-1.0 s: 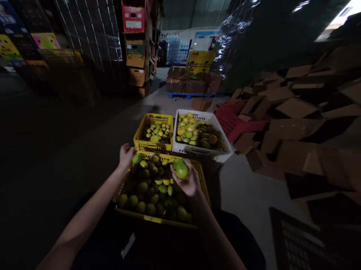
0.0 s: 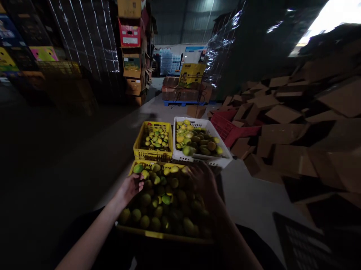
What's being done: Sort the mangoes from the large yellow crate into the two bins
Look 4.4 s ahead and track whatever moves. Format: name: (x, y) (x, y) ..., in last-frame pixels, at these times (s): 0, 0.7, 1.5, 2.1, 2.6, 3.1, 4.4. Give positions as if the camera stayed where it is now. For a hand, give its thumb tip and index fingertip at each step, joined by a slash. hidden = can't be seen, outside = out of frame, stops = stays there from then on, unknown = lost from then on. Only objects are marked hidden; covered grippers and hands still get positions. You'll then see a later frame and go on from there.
pale yellow-green mango: hidden hidden hidden (179, 198) (193, 186) (188, 187) (188, 187)
left hand: (140, 177)/(141, 175) (149, 186)/(148, 185) (153, 201)/(152, 195) (157, 185)/(155, 186) (160, 203)/(156, 199) (161, 204)/(157, 200) (159, 206)/(156, 201)
right hand: (197, 170)/(194, 167) (188, 173)/(185, 168) (211, 183)/(213, 181) (176, 184)/(172, 185) (192, 176)/(191, 176) (188, 176)/(187, 176) (189, 178)/(187, 178)

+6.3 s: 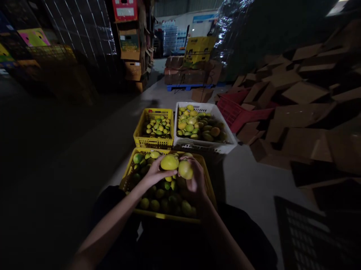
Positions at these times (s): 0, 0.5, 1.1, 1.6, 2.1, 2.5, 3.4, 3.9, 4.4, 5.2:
pale yellow-green mango: (186, 170) (181, 167) (181, 167) (180, 165) (177, 163) (171, 160) (154, 152) (156, 152) (158, 158) (153, 166)
large yellow mango: (169, 163) (166, 164) (164, 164) (160, 162) (159, 162) (160, 169) (180, 154) (173, 156) (174, 159) (179, 168)
left hand: (178, 172)/(174, 158) (175, 173)/(169, 155) (162, 156)/(166, 155) (157, 151)/(165, 157) (155, 149)/(164, 154) (156, 158)/(161, 157) (164, 158)/(153, 145) (156, 150)/(158, 148) (151, 154)/(158, 147) (154, 154)/(156, 157)
right hand: (189, 159)/(184, 160) (182, 158)/(179, 158) (181, 156)/(179, 157) (181, 156)/(181, 157) (180, 153)/(176, 153) (168, 158)/(170, 151) (173, 158)/(182, 146) (172, 159)/(175, 152) (180, 156)/(175, 151) (184, 153)/(174, 159)

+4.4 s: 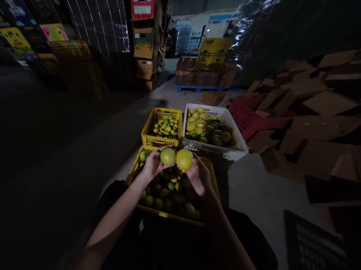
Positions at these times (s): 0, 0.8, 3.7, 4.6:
pale yellow-green mango: (168, 157) (163, 164) hidden hidden
large yellow mango: (184, 160) (189, 169) hidden hidden
left hand: (162, 153)/(169, 147) (164, 153)/(166, 156) (159, 159)/(162, 162) (160, 184)/(155, 180)
right hand: (192, 158)/(186, 152) (196, 154)/(184, 159) (221, 163)/(220, 157) (171, 183)/(170, 182)

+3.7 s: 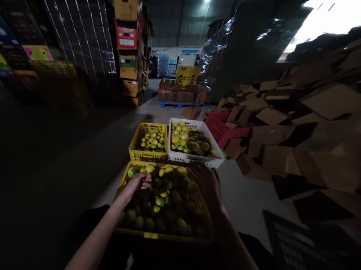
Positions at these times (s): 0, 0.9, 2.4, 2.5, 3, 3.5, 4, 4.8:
green and pale yellow mango: hidden hidden hidden hidden (145, 191) (156, 164) (159, 168) (156, 164)
bright yellow mango: hidden hidden (164, 180) (167, 181) (176, 177) (176, 168) (175, 168) (171, 169)
left hand: (146, 174)/(150, 176) (149, 200)/(144, 196) unknown
right hand: (201, 172)/(200, 166) (160, 197)/(159, 196) (161, 186)/(166, 176) (162, 184)/(167, 175) (170, 180)/(175, 173) (173, 173)/(178, 164) (173, 170)/(174, 162) (166, 175)/(172, 167)

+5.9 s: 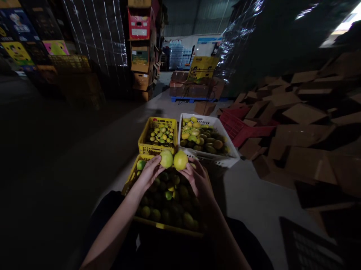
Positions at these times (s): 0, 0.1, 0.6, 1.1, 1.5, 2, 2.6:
green and pale yellow mango: (166, 159) (164, 160) (166, 163) (165, 160) (165, 163) (163, 166) (162, 172)
bright yellow mango: (180, 160) (178, 161) (179, 165) (179, 164) (178, 165) (177, 168) (178, 175)
left hand: (163, 157)/(164, 157) (167, 160)/(166, 158) (169, 162)/(167, 160) (162, 158)/(161, 158) (165, 161)/(166, 161) (160, 160)/(160, 161) (164, 168)/(166, 168)
right hand: (188, 165)/(188, 160) (187, 164)/(185, 160) (178, 168)/(177, 162) (184, 166)/(183, 160) (180, 167)/(178, 164) (181, 168)/(179, 164) (177, 177)/(173, 171)

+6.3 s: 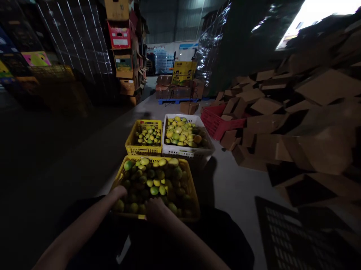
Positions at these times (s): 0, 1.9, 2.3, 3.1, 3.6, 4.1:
oval yellow mango: hidden (162, 169) (168, 165) (163, 160) stops
large green mango: (129, 165) (129, 165) (129, 165) (143, 156) (146, 155) (149, 151)
right hand: (147, 216)/(148, 208) (164, 164)/(159, 167) (171, 160)/(166, 163) (164, 156)/(161, 159) (158, 164)/(164, 152) (159, 164)/(165, 151)

